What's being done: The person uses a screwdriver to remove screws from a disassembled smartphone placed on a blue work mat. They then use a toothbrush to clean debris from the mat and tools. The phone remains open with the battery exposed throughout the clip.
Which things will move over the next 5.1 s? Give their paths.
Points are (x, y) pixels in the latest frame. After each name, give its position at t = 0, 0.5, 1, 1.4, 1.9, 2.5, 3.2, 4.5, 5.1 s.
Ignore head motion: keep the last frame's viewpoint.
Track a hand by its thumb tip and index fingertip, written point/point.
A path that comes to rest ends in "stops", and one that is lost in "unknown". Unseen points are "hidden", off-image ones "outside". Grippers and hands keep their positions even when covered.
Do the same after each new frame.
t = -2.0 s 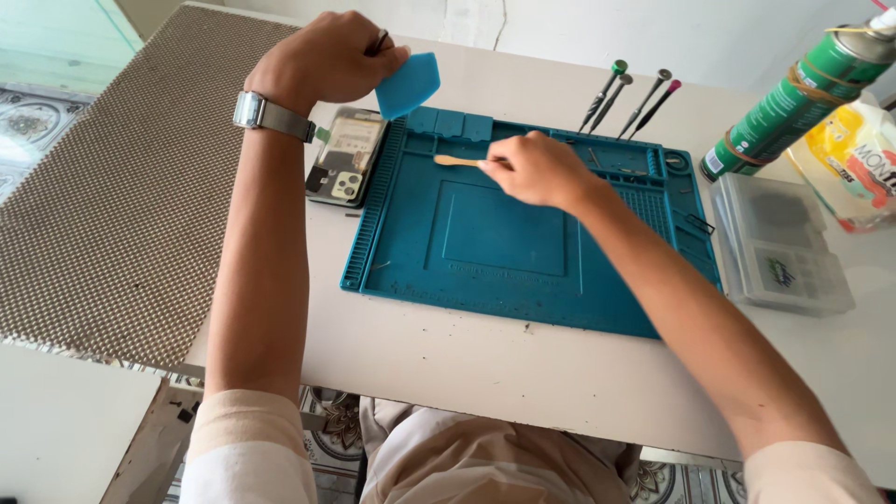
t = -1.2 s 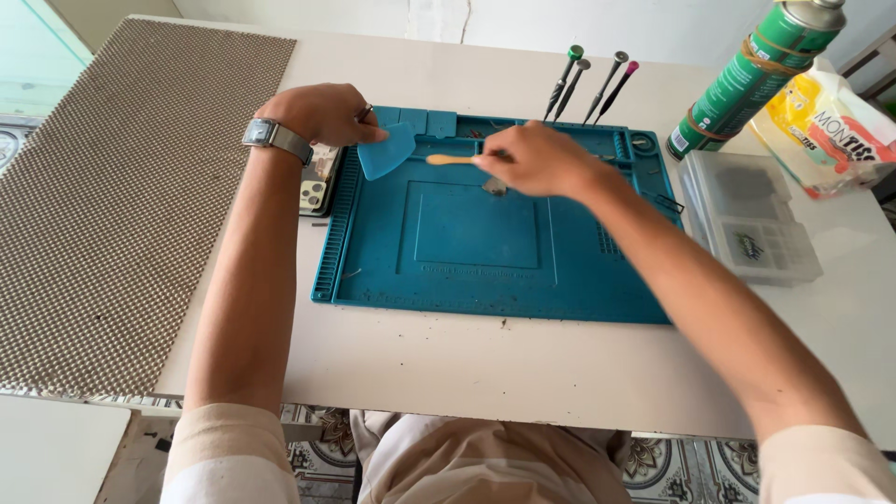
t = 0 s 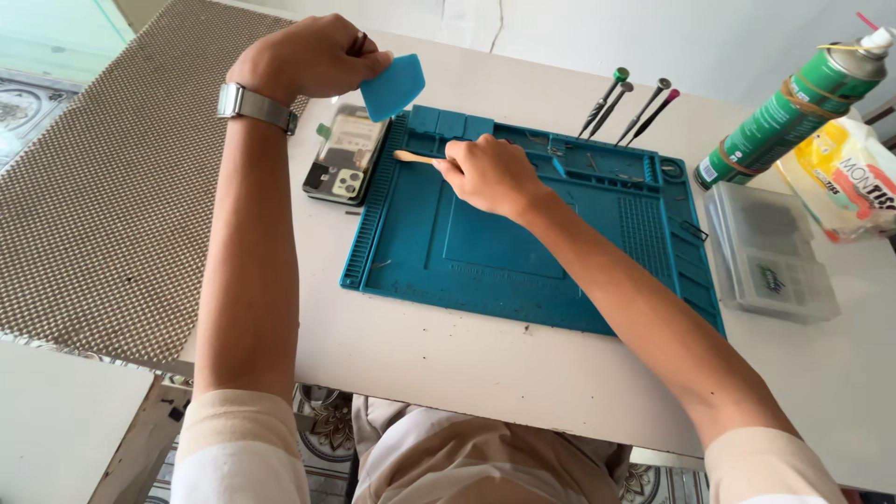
wooden toothbrush: (426, 160) (590, 191) (442, 164) (576, 186) (552, 170) (655, 212) (652, 205) (693, 208) (677, 213)
blue plastic pry card: (393, 87) (392, 94) (406, 106) (427, 154) (445, 176) stops
black precision screwdriver: (358, 43) (363, 51) (380, 62) hidden hidden hidden hidden hidden hidden
left hand: (385, 57)/(359, 73) (389, 68)/(367, 66) (401, 78)/(377, 80) (432, 134)/(411, 122) (451, 161)/(424, 160) stops
right hand: (437, 164)/(460, 180) (604, 197)/(620, 215) (453, 169)/(480, 182) (592, 194)/(615, 214) (568, 178)/(587, 194) (668, 218)/(688, 238) (679, 225)/(661, 207) (713, 227)/(694, 209) (693, 237)/(683, 216)

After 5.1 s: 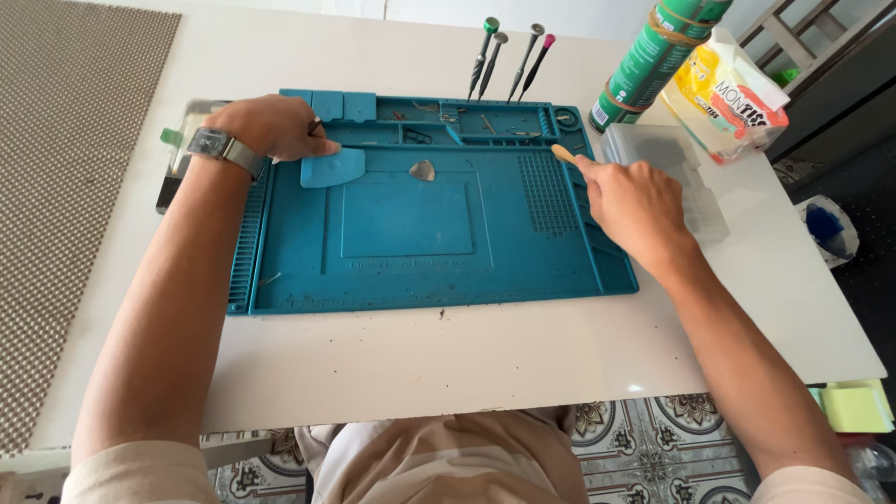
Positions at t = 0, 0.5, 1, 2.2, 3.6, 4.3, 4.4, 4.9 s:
wooden toothbrush: (573, 160) (575, 158) (578, 156) (578, 157) (572, 185) (587, 178) (597, 200) (589, 216)
right hand: (591, 181)/(579, 161) (591, 175)/(581, 160) (602, 173)/(585, 157) (593, 174)/(572, 150) (594, 196)/(569, 169) (612, 197)/(586, 178) (620, 211)/(590, 195) (617, 225)/(587, 207)

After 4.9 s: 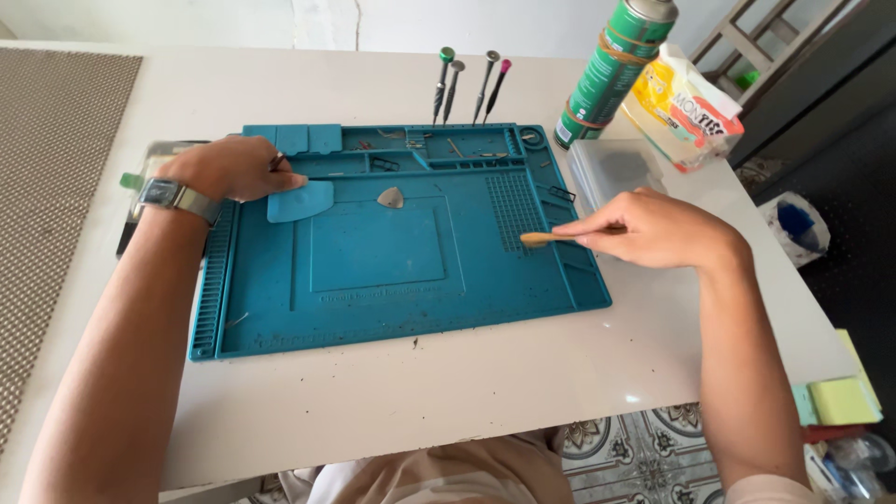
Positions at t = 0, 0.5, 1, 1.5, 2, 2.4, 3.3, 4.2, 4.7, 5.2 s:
wooden toothbrush: (554, 237) (553, 248) (548, 250) (543, 259) (456, 222) (489, 243) (467, 166) (454, 191) (451, 201) (438, 224)
blue plastic pry card: (300, 202) (298, 204) (300, 204) (300, 204) (289, 205) (286, 206) (281, 203) (296, 210) (287, 206) (286, 209)
right hand: (581, 244)/(552, 228) (586, 257)/(561, 245) (578, 258)/(553, 247) (571, 269)/(545, 258) (488, 239)/(461, 216) (513, 253)/(485, 236) (481, 146)/(504, 168) (465, 174)/(486, 190) (461, 188)/(483, 198) (449, 202)/(473, 216)

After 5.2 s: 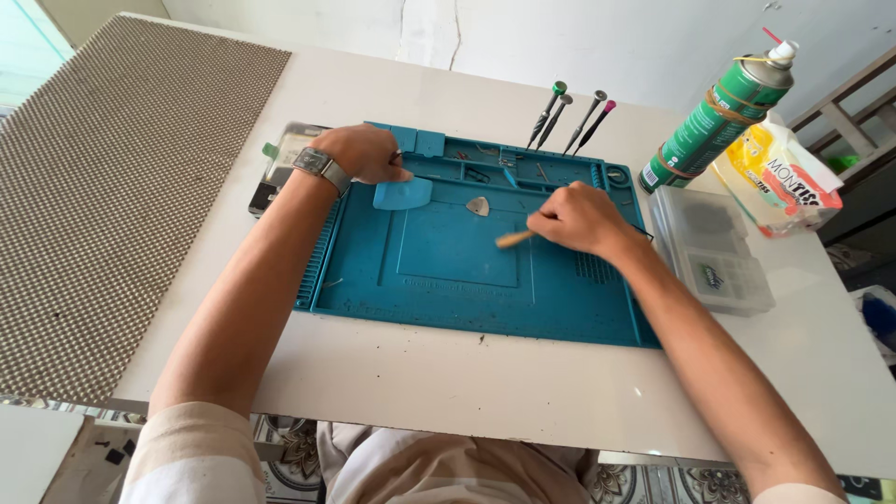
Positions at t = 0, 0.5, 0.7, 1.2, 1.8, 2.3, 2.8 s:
blue plastic pry card: (402, 193) (471, 191) (459, 203) (368, 168) stops
black precision screwdriver: hidden (437, 160) (435, 165) (282, 135) hidden hidden (425, 183)
left hand: (407, 180)/(388, 171) (469, 174)/(453, 175) (454, 182)/(419, 192) (372, 174)/(350, 143) (446, 190)/(445, 165) (558, 206)/(533, 159) outside/(631, 471)

